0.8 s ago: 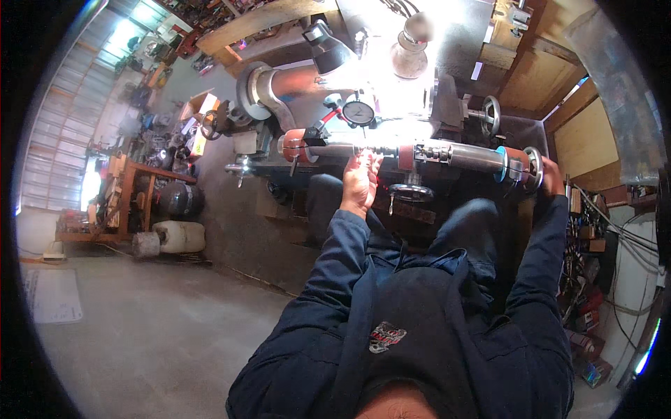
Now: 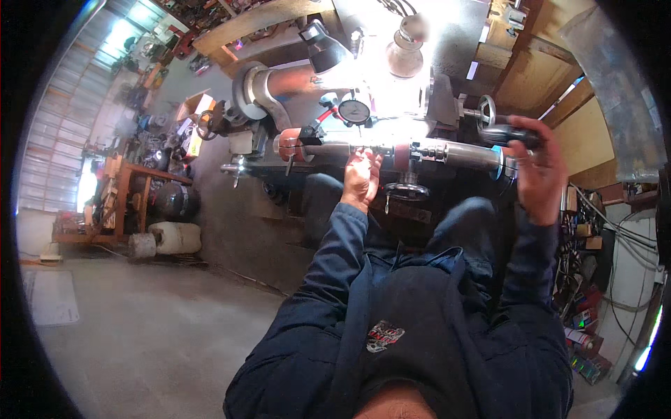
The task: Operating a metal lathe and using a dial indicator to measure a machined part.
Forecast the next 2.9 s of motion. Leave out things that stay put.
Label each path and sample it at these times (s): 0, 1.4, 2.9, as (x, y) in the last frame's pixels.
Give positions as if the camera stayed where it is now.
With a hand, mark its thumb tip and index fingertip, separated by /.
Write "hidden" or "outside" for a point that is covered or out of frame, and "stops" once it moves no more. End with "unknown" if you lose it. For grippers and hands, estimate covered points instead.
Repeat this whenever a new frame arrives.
small black handheld tool: (512, 136) (352, 165) hidden
left hand: (367, 152)/(361, 146) (362, 155)/(376, 147) (359, 150)/(360, 143)
right hand: (514, 148)/(522, 124) (361, 175)/(351, 156) (548, 173)/(545, 169)

